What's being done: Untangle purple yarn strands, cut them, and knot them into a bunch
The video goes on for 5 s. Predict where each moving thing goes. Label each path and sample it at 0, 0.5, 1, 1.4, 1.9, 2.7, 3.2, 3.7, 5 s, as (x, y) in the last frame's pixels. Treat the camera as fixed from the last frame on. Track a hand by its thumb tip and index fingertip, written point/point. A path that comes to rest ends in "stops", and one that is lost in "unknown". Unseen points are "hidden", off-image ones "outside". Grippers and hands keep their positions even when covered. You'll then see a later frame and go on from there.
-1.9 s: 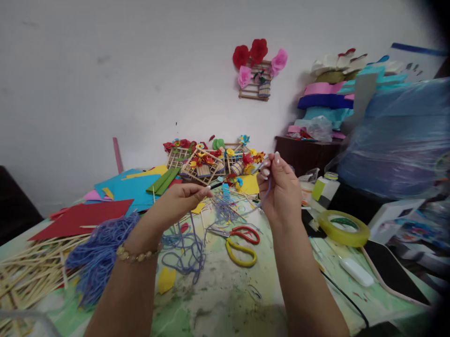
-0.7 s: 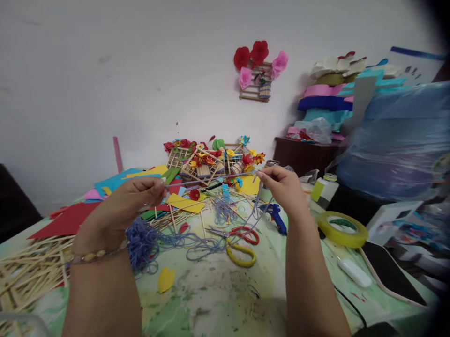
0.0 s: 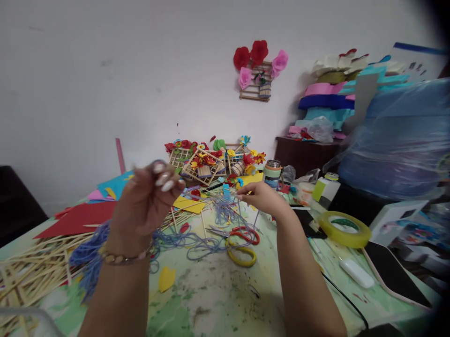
long purple yarn strands: (207, 245) (231, 201) (208, 244) (219, 237) (218, 237) (222, 237) (218, 232) (215, 239) (218, 249)
left hand: (157, 158)/(166, 175) (222, 194)/(225, 192) (158, 162)/(156, 158) (214, 193)/(222, 195) (224, 213)/(228, 218) (226, 195)/(230, 193) (221, 182)/(220, 181) (222, 190)/(217, 194) (239, 205)/(218, 164)
right hand: (240, 196)/(237, 197) (238, 174)/(231, 170) (261, 172)/(256, 163) (236, 180)/(228, 179) (220, 188)/(214, 191) (217, 187)/(206, 183) (229, 180)/(220, 177) (228, 206)/(231, 218) (229, 196)/(225, 206)

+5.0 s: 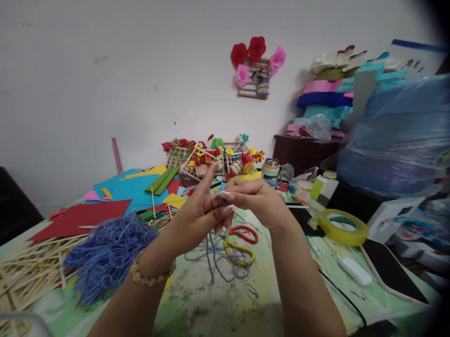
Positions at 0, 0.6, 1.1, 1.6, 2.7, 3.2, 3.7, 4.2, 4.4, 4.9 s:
long purple yarn strands: (214, 251) (214, 259) (215, 265) (217, 268) (212, 220) (236, 177) (210, 202) (220, 198) (230, 186) (244, 179)
left hand: (235, 205)/(215, 163) (237, 214)/(221, 170) (241, 235)/(234, 185) (240, 237)/(236, 190) (212, 192)/(206, 203) (190, 189)/(186, 198) (199, 190)/(195, 202) (207, 195)/(204, 207) (202, 192)/(194, 206) (180, 188)/(174, 196)
right hand: (225, 196)/(221, 206) (222, 212)/(216, 205) (229, 232)/(216, 225) (229, 241)/(221, 235) (214, 214)/(219, 217) (310, 156)/(317, 163) (242, 178)/(245, 182) (234, 194)/(235, 198) (269, 176)/(269, 178) (331, 159)/(338, 168)

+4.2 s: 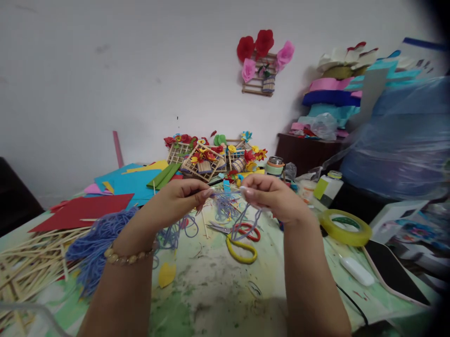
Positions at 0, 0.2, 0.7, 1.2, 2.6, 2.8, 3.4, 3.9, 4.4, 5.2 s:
long purple yarn strands: (229, 195) (239, 183) (252, 176) (254, 183) (257, 182) (257, 183) (251, 185) (223, 213) (224, 212) (221, 217)
left hand: (215, 191)/(210, 203) (209, 188)/(201, 202) (186, 183)/(179, 191) (195, 193)/(185, 202) (224, 186)/(220, 196) (215, 192)/(214, 202) (207, 187)/(212, 194) (216, 198)/(219, 204) (213, 196)/(217, 202) (210, 197)/(214, 203)
right hand: (244, 191)/(244, 195) (280, 173)/(279, 175) (344, 158)/(350, 167) (331, 156)/(337, 162) (312, 157)/(313, 165) (315, 157)/(316, 164) (304, 159)/(305, 165) (233, 213)/(224, 205) (231, 209)/(228, 214) (224, 216)/(221, 222)

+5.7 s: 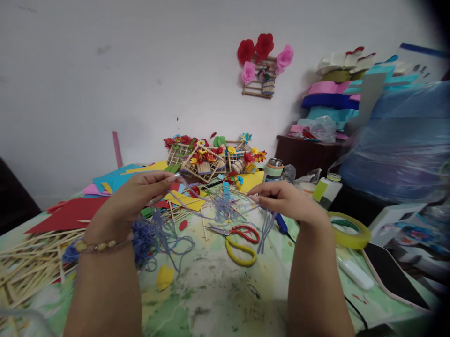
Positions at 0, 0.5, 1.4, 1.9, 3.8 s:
long purple yarn strands: (218, 204) (240, 184) (231, 222) (247, 205) (253, 251)
left hand: (179, 178)/(181, 184) (178, 185)/(173, 190) (236, 197)/(232, 203) (215, 191)/(209, 194) (112, 167)/(104, 156)
right hand: (253, 199)/(247, 198) (307, 167)/(300, 170) (235, 225)/(223, 211) (273, 176)/(270, 182) (340, 170)/(353, 163)

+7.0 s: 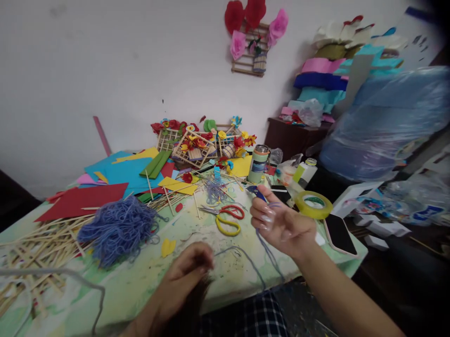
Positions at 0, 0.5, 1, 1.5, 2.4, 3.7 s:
long purple yarn strands: (257, 257) (241, 272) (229, 259) (241, 253) (244, 242) (234, 256)
left hand: (212, 266)/(213, 264) (242, 239)/(243, 245) (233, 248)/(228, 261) (214, 250)/(208, 266) (214, 251)/(208, 267) (230, 254)/(221, 267)
right hand: (284, 232)/(263, 191) (241, 212)/(232, 215) (234, 247)/(234, 262) (282, 222)/(279, 227) (289, 225)/(284, 226) (222, 257)/(230, 277)

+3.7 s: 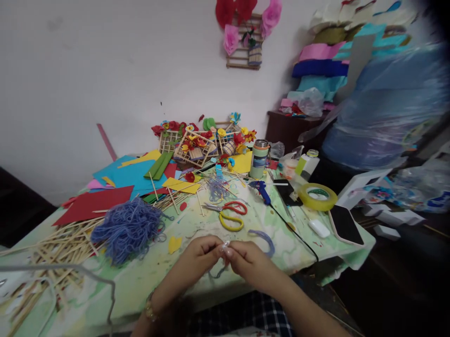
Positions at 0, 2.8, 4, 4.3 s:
long purple yarn strands: (236, 249) (250, 248) (259, 244) (261, 245)
left hand: (231, 247)/(224, 260) (109, 233)/(111, 240) (216, 241)/(213, 249) (216, 239)/(212, 244)
right hand: (224, 250)/(233, 269) (318, 213)/(313, 212) (211, 253)/(218, 235) (211, 252)/(217, 242)

